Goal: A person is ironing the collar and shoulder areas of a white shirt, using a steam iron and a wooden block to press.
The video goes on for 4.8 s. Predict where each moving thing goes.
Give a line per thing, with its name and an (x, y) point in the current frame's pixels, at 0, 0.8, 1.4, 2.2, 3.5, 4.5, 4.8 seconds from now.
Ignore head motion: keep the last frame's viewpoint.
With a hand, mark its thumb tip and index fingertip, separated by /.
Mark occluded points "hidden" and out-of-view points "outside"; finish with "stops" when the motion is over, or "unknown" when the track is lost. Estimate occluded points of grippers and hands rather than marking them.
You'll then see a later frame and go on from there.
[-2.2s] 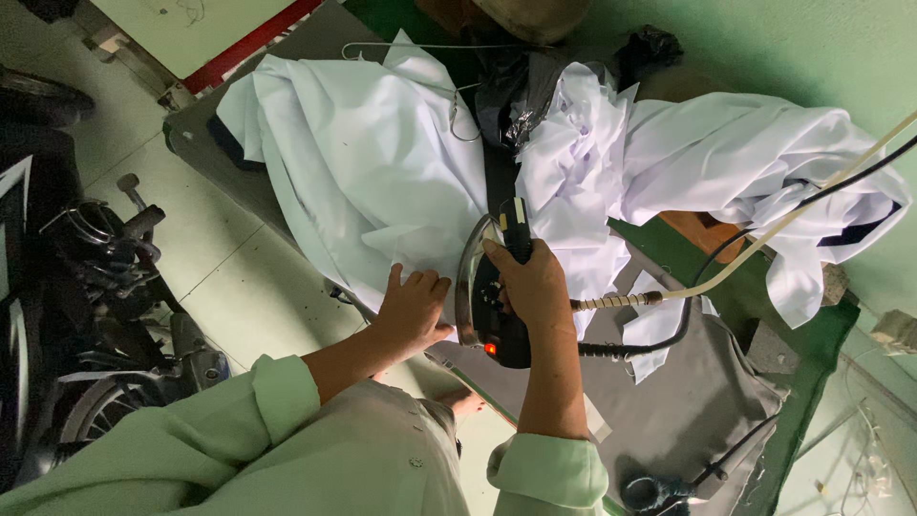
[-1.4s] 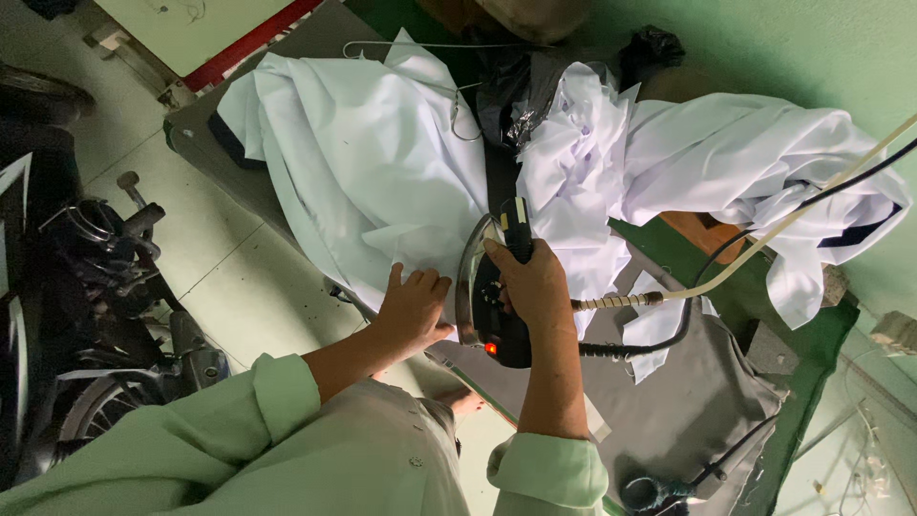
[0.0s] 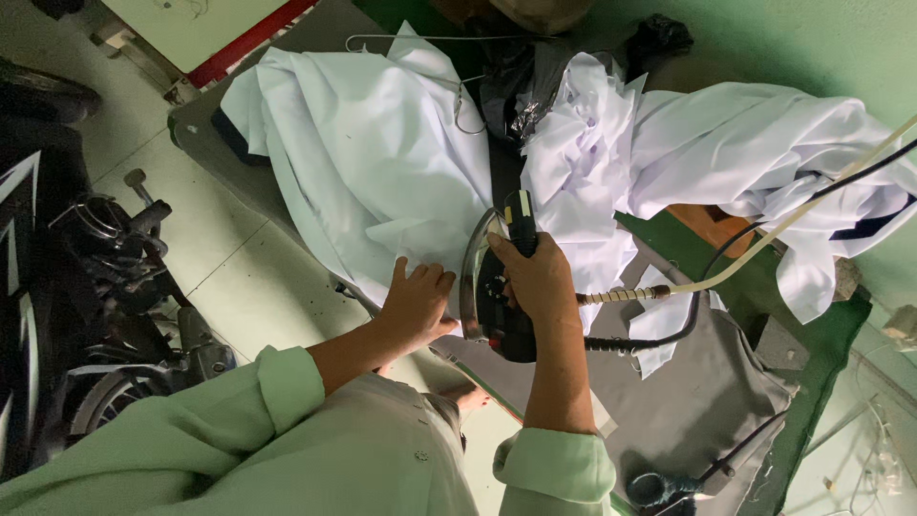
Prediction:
right hand: (490, 236)/(511, 254) (489, 237)/(509, 254) (489, 236)/(509, 254) (491, 238)/(523, 249) (496, 238)/(531, 251) (492, 234)/(528, 254) (487, 237)/(516, 257)

